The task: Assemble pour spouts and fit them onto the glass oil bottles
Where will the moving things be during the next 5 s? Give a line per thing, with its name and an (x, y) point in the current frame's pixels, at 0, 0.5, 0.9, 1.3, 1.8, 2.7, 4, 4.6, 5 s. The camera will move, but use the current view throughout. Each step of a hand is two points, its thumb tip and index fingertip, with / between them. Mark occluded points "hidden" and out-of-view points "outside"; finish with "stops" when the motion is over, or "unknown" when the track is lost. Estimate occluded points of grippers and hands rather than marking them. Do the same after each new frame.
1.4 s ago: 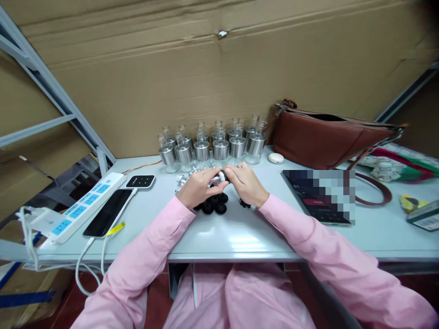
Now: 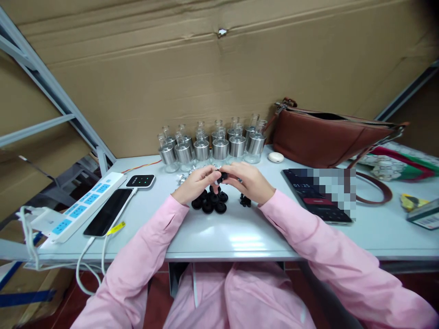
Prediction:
black round bottle cap: (222, 176) (219, 173) (226, 172) (231, 165) (224, 171) hidden hidden hidden hidden
silver pour spout: (215, 171) (211, 173) (200, 170) (193, 169) hidden hidden hidden hidden hidden
left hand: (224, 173)/(222, 182) (223, 181)/(221, 171) (211, 174)/(211, 161) (201, 175)/(200, 165) (206, 178)/(205, 170) (206, 175)/(206, 175) (186, 156)/(160, 143) (188, 158)/(163, 145) (186, 164)/(163, 144)
right hand: (223, 181)/(218, 173) (223, 180)/(219, 173) (229, 169)/(226, 171) (233, 163)/(231, 165) (226, 175)/(224, 168) (216, 188)/(204, 184) (229, 147)/(240, 117) (222, 154)/(218, 129) (220, 155)/(211, 136)

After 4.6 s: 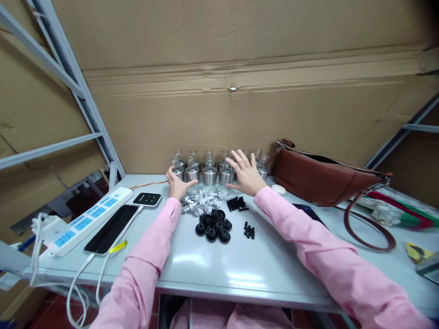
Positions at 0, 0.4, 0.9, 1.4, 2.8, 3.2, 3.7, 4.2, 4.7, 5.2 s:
left hand: (195, 181)/(174, 166) (193, 186)/(174, 166) (193, 186)/(174, 165) (188, 183)/(171, 165) (163, 193)/(162, 187) (171, 191)/(168, 188) (163, 189)/(162, 193) (163, 181)/(163, 186) (168, 184)/(168, 185) (168, 177)/(171, 173)
right hand: (228, 182)/(226, 159) (226, 182)/(219, 163) (211, 177)/(202, 161) (221, 181)/(218, 162) (239, 187)/(235, 175) (239, 190)/(235, 180) (237, 191)/(233, 183) (237, 191)/(232, 184) (236, 192)/(231, 186) (243, 189)/(235, 183)

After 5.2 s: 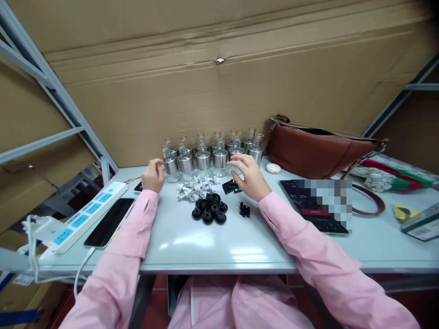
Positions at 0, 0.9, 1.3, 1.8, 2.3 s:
silver pour spout: hidden (201, 185) (199, 184) (180, 174) (177, 176)
left hand: (160, 166)/(163, 162) (198, 190)/(204, 181) (192, 187)/(200, 189) (184, 176)/(181, 176) (179, 172)/(176, 174)
right hand: (237, 170)/(228, 165) (248, 178)/(245, 181) (247, 178)/(243, 182) stops

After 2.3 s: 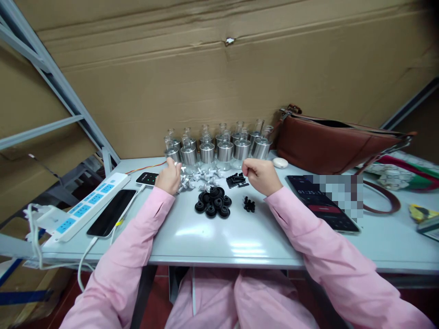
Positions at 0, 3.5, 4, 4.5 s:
right hand: (252, 173)/(247, 177) (229, 169)/(232, 173) stops

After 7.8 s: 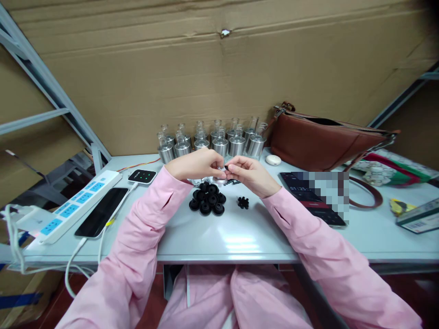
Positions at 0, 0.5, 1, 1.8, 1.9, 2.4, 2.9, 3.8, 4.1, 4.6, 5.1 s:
silver pour spout: (222, 175) (226, 176) (229, 178) (237, 170) (238, 166) (235, 165) (228, 170) (232, 170) stops
tiny black spout tip cap: (227, 168) (231, 166) (235, 165) (242, 157) (244, 154) (241, 156) (239, 159) hidden hidden hidden hidden
black round bottle cap: hidden hidden hidden hidden hidden (204, 185) (213, 173) (218, 170) (218, 168) (218, 168) (219, 172)
left hand: (225, 176)/(216, 178) (230, 178)/(218, 179) (236, 175)/(227, 175) (206, 167)/(208, 156) (206, 170)/(208, 162) (210, 184)/(201, 185) (216, 178)/(209, 181) (208, 174)/(218, 168) (213, 176)/(215, 168) (210, 176)/(218, 171) (209, 174)/(216, 172)
right hand: (228, 166)/(228, 167) (232, 162)/(229, 165) (232, 157)/(222, 177) (241, 147)/(236, 170) (240, 150)/(235, 166) (235, 151)/(226, 163) (230, 157)/(221, 169) (229, 156)/(219, 167) (229, 156)/(220, 166) (229, 159)/(222, 169) (227, 161)/(223, 172)

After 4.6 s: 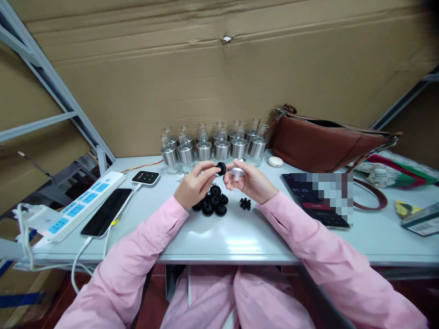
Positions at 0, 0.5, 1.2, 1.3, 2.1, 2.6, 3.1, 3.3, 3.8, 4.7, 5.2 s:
silver pour spout: (237, 173) (236, 174) (237, 169) (238, 167) (233, 165) (230, 168) (229, 169) (228, 170) (227, 171) hidden hidden
tiny black spout tip cap: hidden hidden hidden hidden (246, 158) (243, 161) (241, 164) (240, 164) (237, 166) hidden hidden
left hand: (212, 177)/(220, 172) (212, 175)/(218, 173) (217, 178)/(219, 174) (218, 178)/(219, 174) (219, 180)/(220, 177) (218, 181)/(219, 177) (218, 181)/(218, 176) (220, 183)/(223, 163) (220, 183)/(225, 167) (218, 176)/(219, 166) (216, 179)/(214, 178)
right hand: (232, 160)/(225, 170) (230, 162)/(225, 173) (236, 155)/(222, 171) (239, 152)/(223, 168) (238, 155)/(223, 162) (233, 160)/(222, 165) (230, 162)/(220, 167) (229, 164)/(220, 169) (228, 166)/(224, 174) (223, 171)/(222, 168) (221, 177)/(219, 170)

